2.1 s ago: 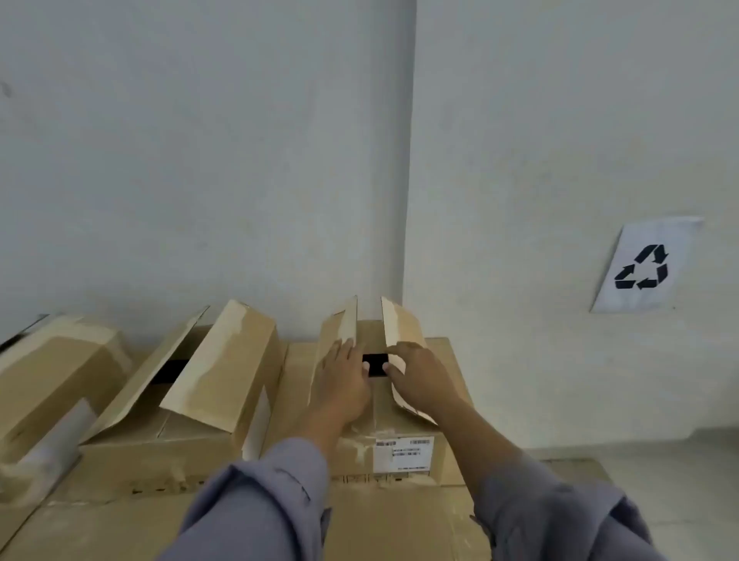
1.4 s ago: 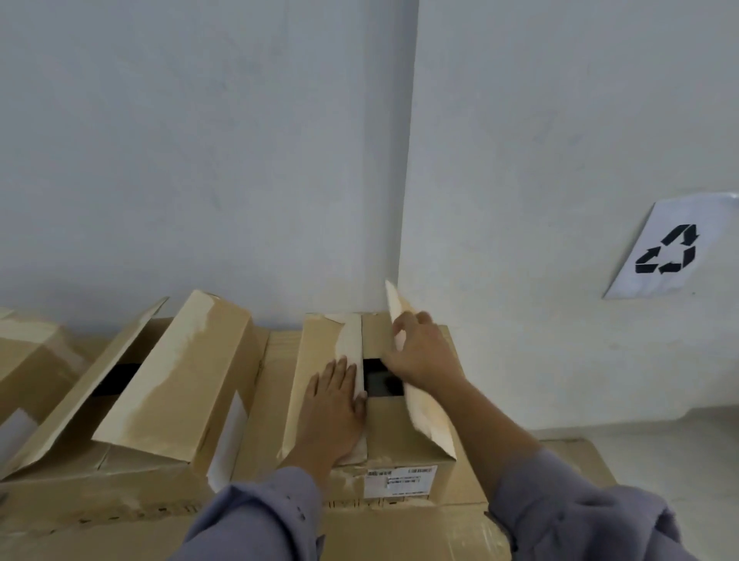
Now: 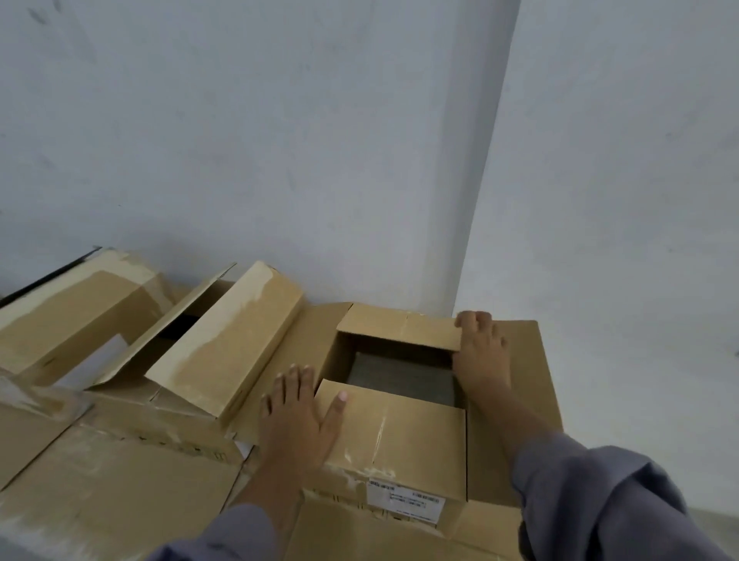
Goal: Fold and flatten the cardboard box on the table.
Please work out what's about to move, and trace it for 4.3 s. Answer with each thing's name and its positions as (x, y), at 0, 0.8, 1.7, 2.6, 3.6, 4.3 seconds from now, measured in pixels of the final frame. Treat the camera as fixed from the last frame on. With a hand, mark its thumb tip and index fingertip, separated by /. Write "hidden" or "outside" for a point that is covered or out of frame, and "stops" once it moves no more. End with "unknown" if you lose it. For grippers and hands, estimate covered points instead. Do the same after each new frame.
cardboard box with barcode shipping label: (398, 416) (412, 401) (403, 447) (496, 410) (394, 493) (397, 484)
left hand: (341, 393)/(307, 364) (419, 442)/(394, 381) (352, 377)/(312, 359) (302, 372)/(295, 383) outside/(376, 511) (387, 482)/(389, 446)
right hand: (460, 347)/(459, 326) (497, 277)/(486, 276) (625, 371)/(609, 356) (545, 551)/(501, 520) outside/(432, 538) (415, 482)/(431, 469)

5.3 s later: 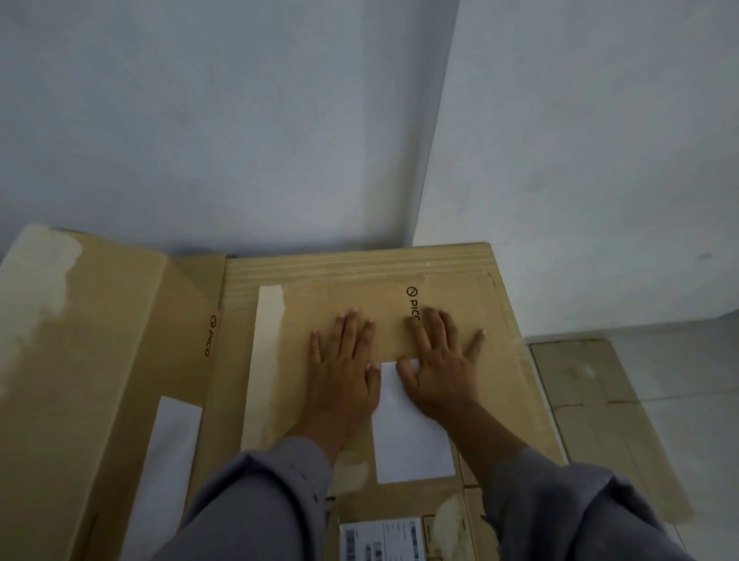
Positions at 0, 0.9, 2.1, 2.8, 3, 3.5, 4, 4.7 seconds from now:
cardboard box with barcode shipping label: (398, 463) outside outside outside outside outside outside outside
left hand: (374, 362)/(368, 322) (383, 450)/(354, 407) (274, 545)/(259, 559) (627, 519)/(560, 522) outside/(674, 505) outside outside outside
right hand: (402, 355)/(412, 316) (434, 441)/(457, 389) (642, 529)/(629, 531) outside outside outside outside outside

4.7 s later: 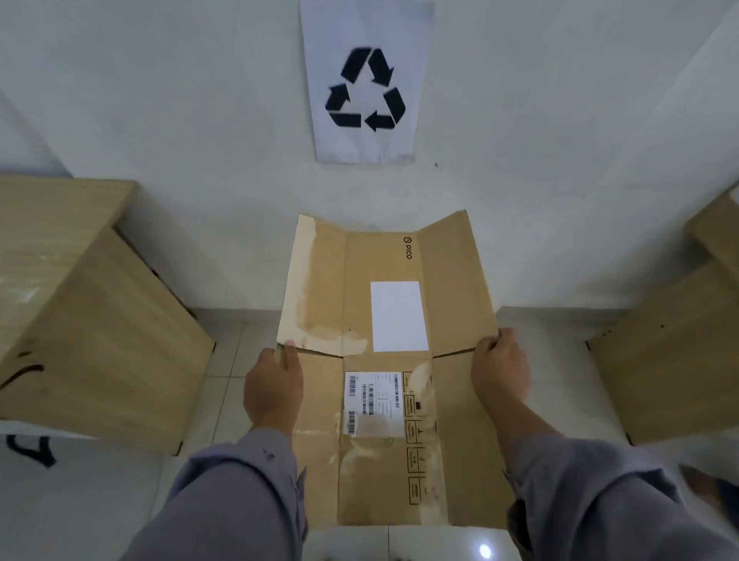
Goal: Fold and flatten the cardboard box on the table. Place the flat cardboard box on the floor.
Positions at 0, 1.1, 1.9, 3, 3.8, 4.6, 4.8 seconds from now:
cardboard box with barcode shipping label: (389, 364) (379, 416) (370, 399) (375, 342) stops
left hand: (285, 342)/(273, 356) (334, 419)/(331, 416) (316, 414)/(313, 406) (353, 435)/(355, 423) (315, 385)/(309, 369) outside outside
right hand: (496, 339)/(495, 344) (420, 411)/(428, 404) (400, 406)/(419, 392) (374, 431)/(379, 424) (379, 368)/(375, 357) outside outside

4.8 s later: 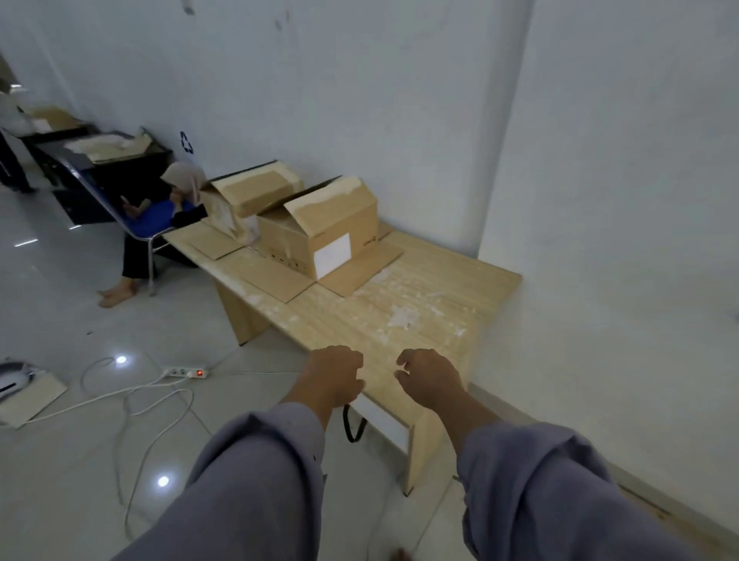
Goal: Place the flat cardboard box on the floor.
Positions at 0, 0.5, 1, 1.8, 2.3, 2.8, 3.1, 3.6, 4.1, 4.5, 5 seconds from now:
cardboard box with blank white label: (319, 235) (319, 235) (319, 235) (331, 248) (326, 245) (332, 251) (329, 252) (339, 242) (343, 243) (340, 241) (382, 179)
left hand: (366, 377)/(360, 359) (320, 257)/(318, 248) (281, 186)/(282, 188) (312, 216)/(314, 203) (278, 175)/(289, 170) (294, 204)/(286, 195) (299, 205)/(305, 199) (303, 198)/(297, 188) (306, 185)/(291, 175) (305, 176)/(291, 174) (288, 136)/(288, 156)
right hand: (396, 368)/(398, 360) (343, 265)/(346, 263) (309, 199)/(316, 199) (342, 208)/(355, 224) (341, 216)/(353, 210) (328, 206)/(342, 184) (329, 190)/(327, 179) (361, 165)/(362, 166) (389, 182)/(385, 183) (387, 189)/(391, 182) (358, 213)/(380, 242)

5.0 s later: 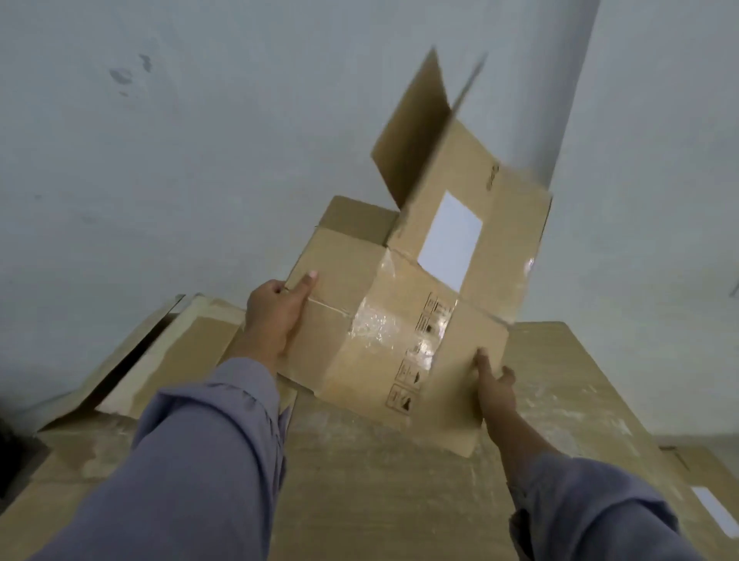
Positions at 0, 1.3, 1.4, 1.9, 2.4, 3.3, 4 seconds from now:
cardboard box with blank white label: (421, 278) (412, 427) (411, 427) (415, 431) (416, 437) (413, 433) (416, 500)
left hand: (314, 268)/(298, 298) (400, 459)/(390, 423) (401, 460)/(391, 421) (404, 402)/(401, 379) (408, 391)/(403, 369) (368, 408)/(352, 392) (320, 448)/(310, 463)
right hand: (478, 347)/(500, 368) (427, 459)/(443, 428) (426, 459)/(442, 429) (425, 394)/(433, 374) (421, 382)/(431, 371) (447, 395)/(460, 374) (517, 489)/(531, 506)

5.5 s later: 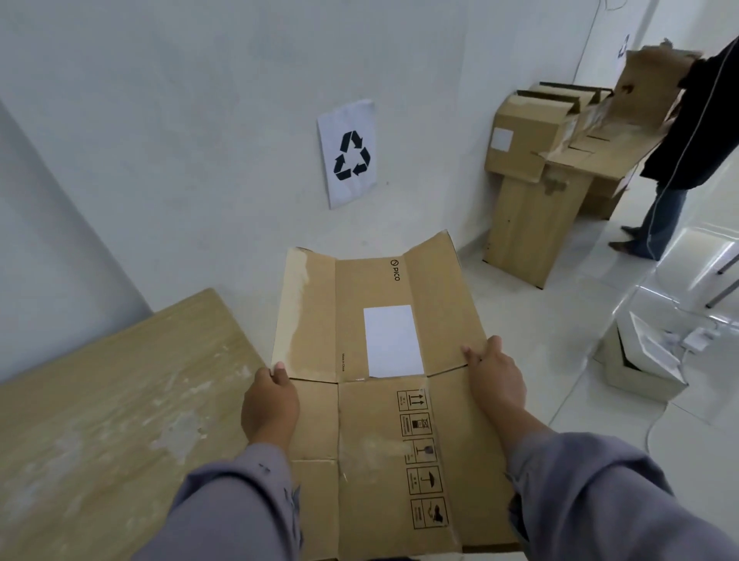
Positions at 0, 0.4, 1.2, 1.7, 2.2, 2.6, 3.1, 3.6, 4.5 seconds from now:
cardboard box with blank white label: (385, 384) (418, 290) (479, 245) (476, 254) (469, 285) (451, 336) (438, 369) (423, 366) (418, 366)
left hand: (275, 363)/(274, 383) (329, 270)/(327, 289) (409, 257)/(413, 273) (414, 263)/(414, 281) (424, 301)/(429, 313) (415, 354)/(420, 364) (412, 389)/(410, 393) (396, 388)/(387, 392) (429, 380)/(407, 370)
right hand: (472, 343)/(485, 356) (494, 260)/(504, 273) (515, 204)/(524, 209) (510, 222)/(510, 222) (492, 259)/(489, 257) (470, 313)/(468, 309) (457, 346)/(454, 341) (449, 345)/(442, 339) (431, 376)/(415, 360)

